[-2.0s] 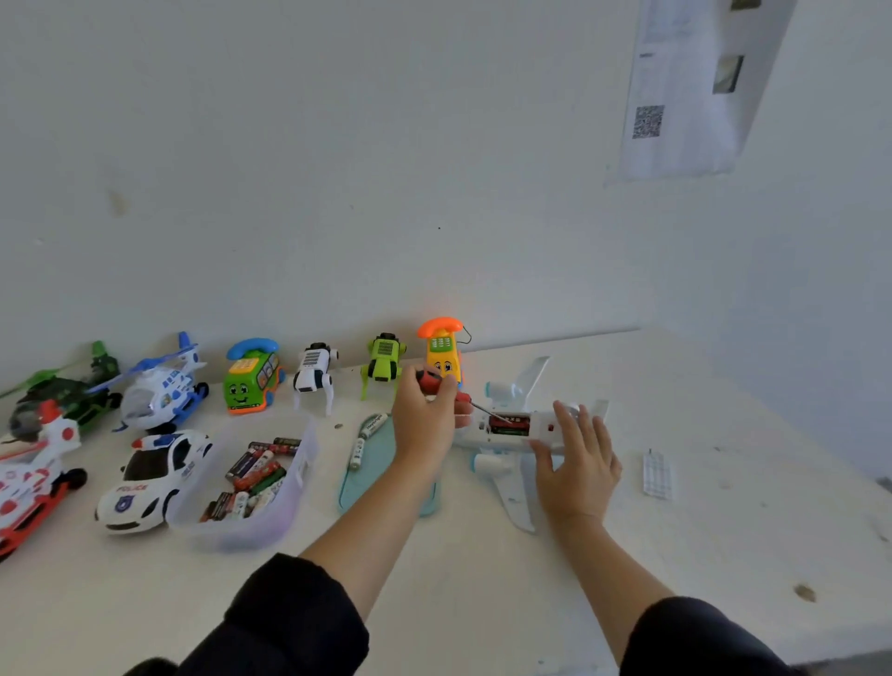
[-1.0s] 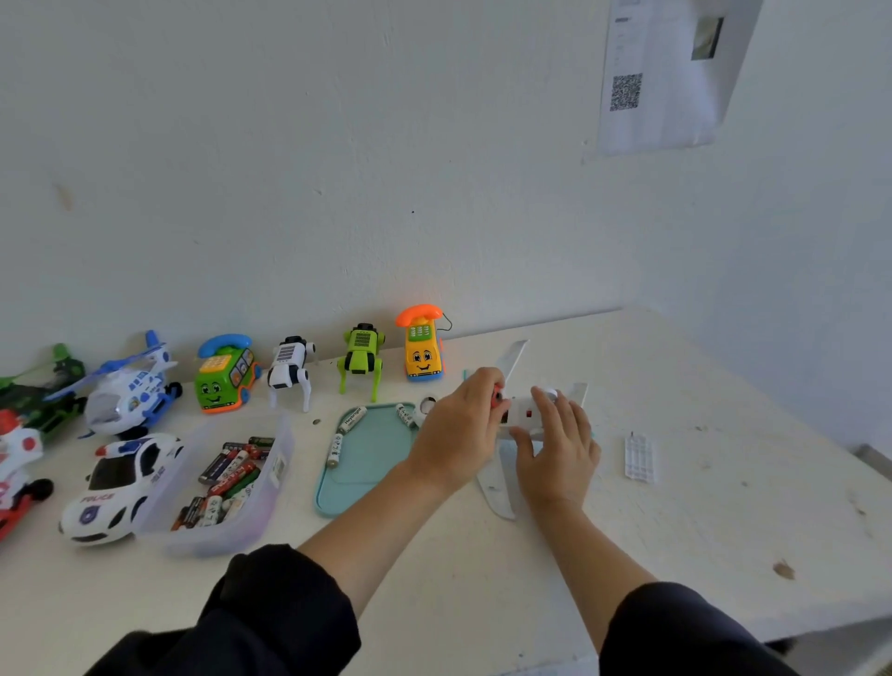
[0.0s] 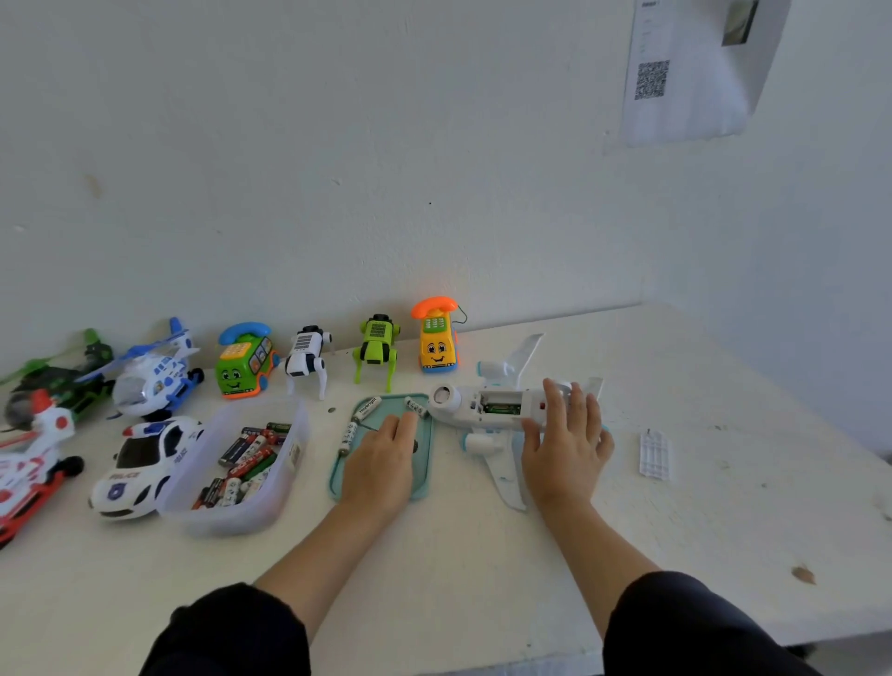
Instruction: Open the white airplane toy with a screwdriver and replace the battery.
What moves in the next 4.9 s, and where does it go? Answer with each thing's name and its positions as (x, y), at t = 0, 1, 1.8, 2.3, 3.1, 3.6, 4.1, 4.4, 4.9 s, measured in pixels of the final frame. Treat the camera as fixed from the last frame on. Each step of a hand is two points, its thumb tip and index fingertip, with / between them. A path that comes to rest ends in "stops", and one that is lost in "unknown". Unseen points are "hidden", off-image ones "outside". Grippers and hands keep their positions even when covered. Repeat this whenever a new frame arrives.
red-handled screwdriver: (384, 356) (325, 390) (410, 349) (455, 380) (452, 364) (419, 385) (424, 349) (419, 397) (417, 420)
red and black battery: (444, 410) (328, 418) hidden hidden hidden hidden hidden hidden hidden
left hand: (396, 466)/(407, 429) (334, 403)/(326, 415) (434, 342)/(417, 345) (473, 369)/(459, 369) (461, 345)/(452, 348) (395, 360)/(401, 372) (408, 317)/(408, 327) (490, 379)/(496, 379) (507, 396)/(514, 387)
right hand: (532, 417)/(548, 383) (529, 447)/(524, 404) (526, 418)/(548, 380) (528, 420)/(544, 387) (532, 421)/(539, 400) stops

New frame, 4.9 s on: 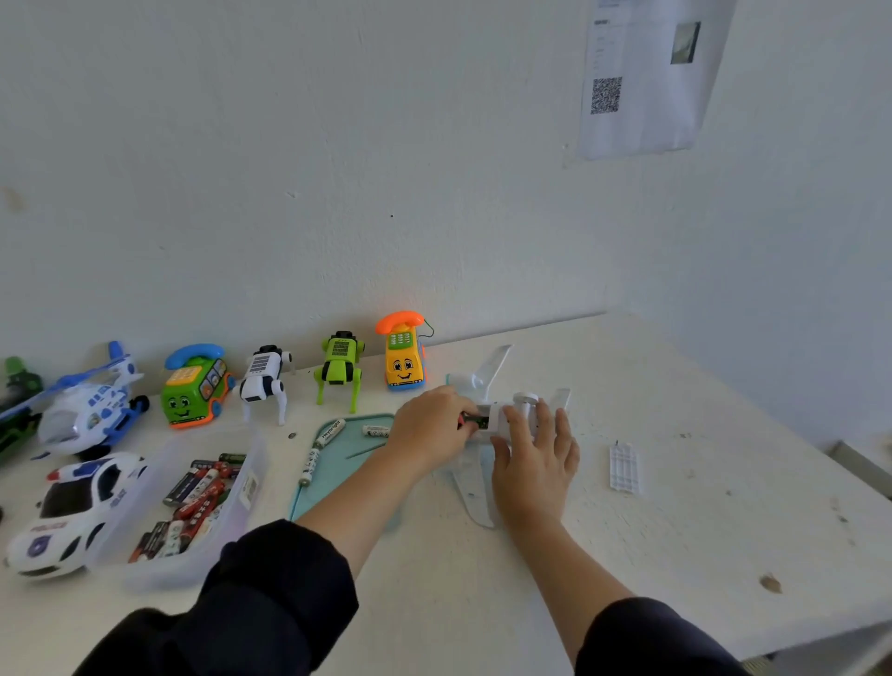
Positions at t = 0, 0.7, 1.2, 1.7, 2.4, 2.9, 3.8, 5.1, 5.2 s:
red-handled screwdriver: (383, 446) (395, 427) (401, 402) (368, 368) hidden hidden (265, 493) stops
green and black battery: (477, 420) (479, 419) (483, 420) (388, 359) hidden hidden hidden hidden hidden
white battery: (308, 467) (308, 467) (308, 467) (308, 467) (308, 467) (366, 450) (470, 419) stops
white battery: (376, 431) (376, 431) (376, 431) (376, 431) (376, 431) (376, 431) (376, 431) (371, 402) (387, 390)
left hand: (477, 415)/(483, 405) (481, 414)/(490, 422) (477, 409)/(480, 415) (391, 365)/(390, 363) (266, 480)/(282, 447) (295, 460)/(303, 456) (451, 413)/(455, 421) (372, 399)/(368, 398) (392, 390)/(386, 377)
right hand: (499, 441)/(508, 416) (502, 441)/(508, 414) (501, 445)/(508, 416) (496, 438)/(506, 401) (489, 464)/(495, 413) (499, 448)/(495, 411) (503, 449)/(504, 410) stops

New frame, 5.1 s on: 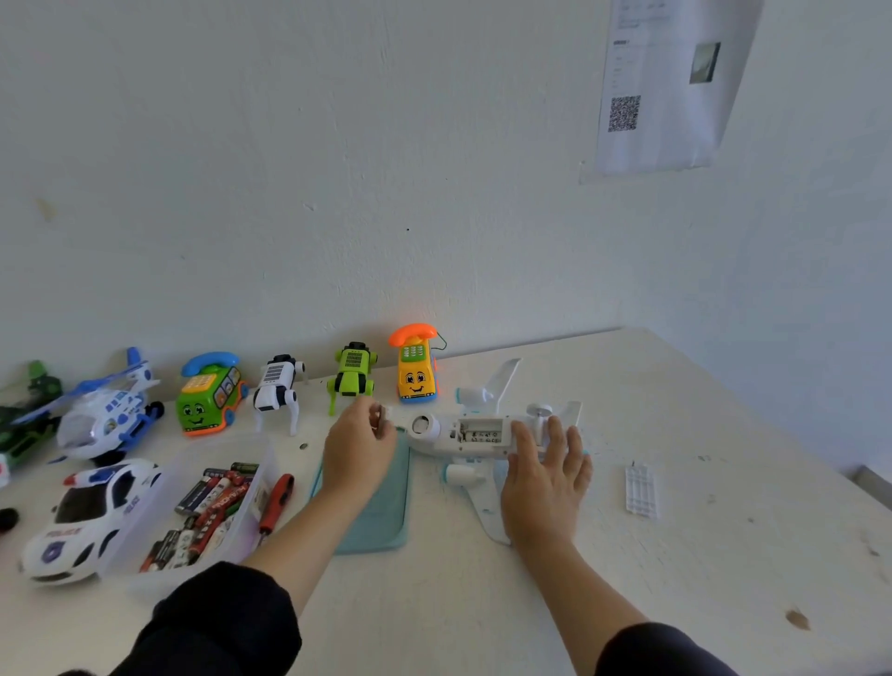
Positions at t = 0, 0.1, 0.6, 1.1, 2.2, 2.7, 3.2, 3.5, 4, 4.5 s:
white battery: (383, 415) (401, 405) (480, 430) stops
white battery: (340, 445) (340, 445) (340, 445) (340, 445) (340, 445) (355, 425) (370, 405) (475, 411) (491, 428) hidden
left hand: (385, 412)/(380, 411) (405, 404)/(399, 391) (471, 417)/(467, 416) (463, 410)/(463, 422) (469, 427)/(461, 441) (382, 405)/(387, 413) (374, 412)/(376, 403) (472, 417)/(470, 409) (497, 425)/(497, 410) (504, 414)/(476, 410)

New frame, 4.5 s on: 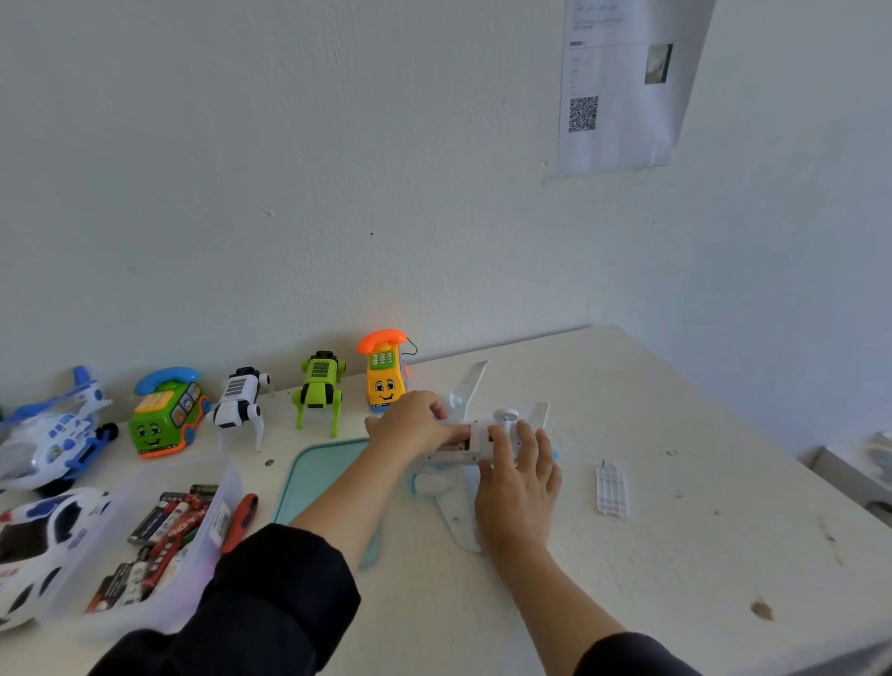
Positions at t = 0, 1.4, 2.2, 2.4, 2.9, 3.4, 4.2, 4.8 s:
white battery cover: (610, 489) (614, 479) (485, 419) (446, 422) (421, 429) (440, 432) (448, 435) (453, 434)
left hand: (474, 419)/(445, 417) (427, 422)/(445, 425) (461, 400)/(462, 396) (420, 404)/(423, 402) (391, 416)/(398, 414) (413, 421)/(418, 420) (419, 425)/(423, 424) (428, 421)/(428, 426)
right hand: (489, 468)/(493, 428) (605, 478)/(616, 474) (480, 399)/(477, 411) (494, 417)/(493, 396) (485, 463)/(484, 438) (491, 469)/(482, 442) stops

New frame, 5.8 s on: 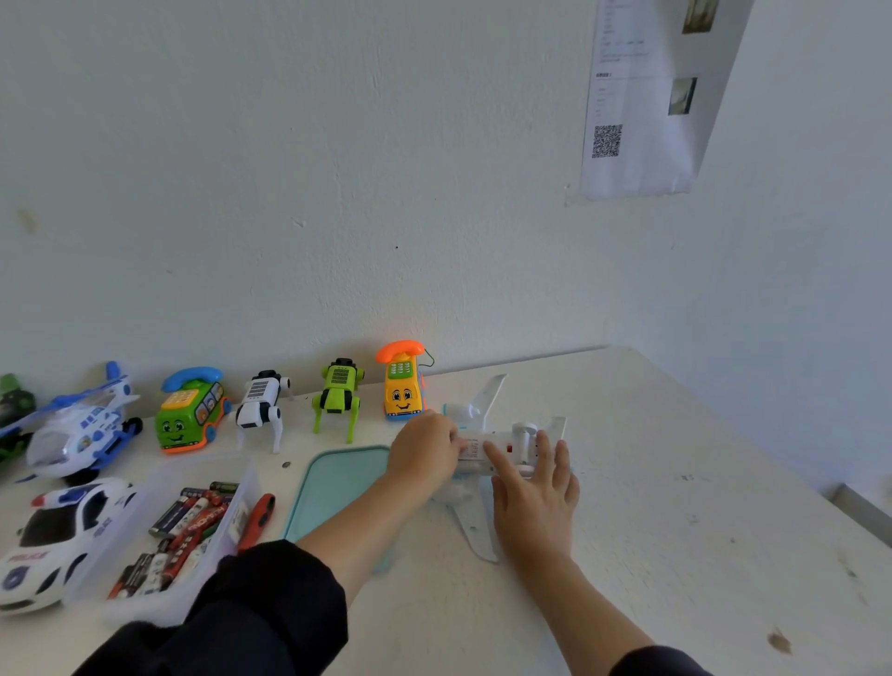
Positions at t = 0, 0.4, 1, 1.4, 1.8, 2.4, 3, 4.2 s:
red-handled screwdriver: (252, 531) (252, 531) (252, 531) (290, 495) (327, 460) (383, 407) (390, 405) (402, 404)
left hand: (461, 430)/(452, 436) (437, 444)/(435, 426) (388, 427)/(384, 409) (272, 487)/(281, 478) (303, 446)/(306, 425) (366, 390)/(353, 368) (375, 389)/(361, 368) (394, 386)/(385, 368)
right hand: (493, 489)/(488, 449) (493, 489)/(490, 447) (494, 481)/(487, 446) (465, 490)/(479, 448) (460, 499)/(472, 460) (465, 507)/(472, 463) stops

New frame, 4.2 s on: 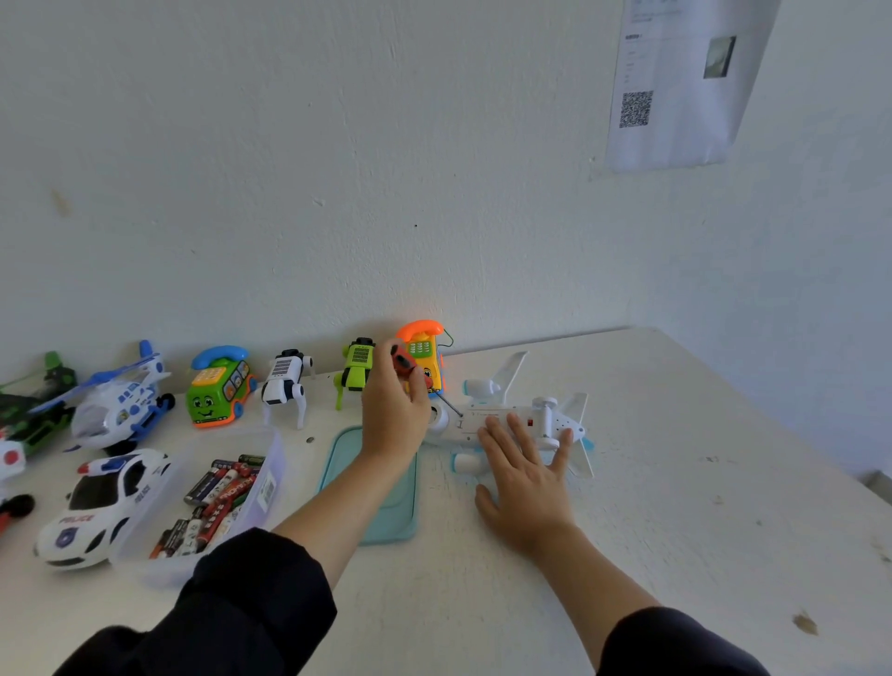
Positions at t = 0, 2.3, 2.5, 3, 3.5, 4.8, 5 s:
red-handled screwdriver: (422, 379) (452, 395) (443, 399) (439, 404) (439, 376) (438, 384) (445, 381)
left hand: (414, 364)/(404, 346) (437, 376)/(429, 387) (436, 394)/(424, 390) (430, 377)/(425, 384) (434, 357)/(425, 338) (445, 346)/(431, 355) (443, 347)/(445, 345)

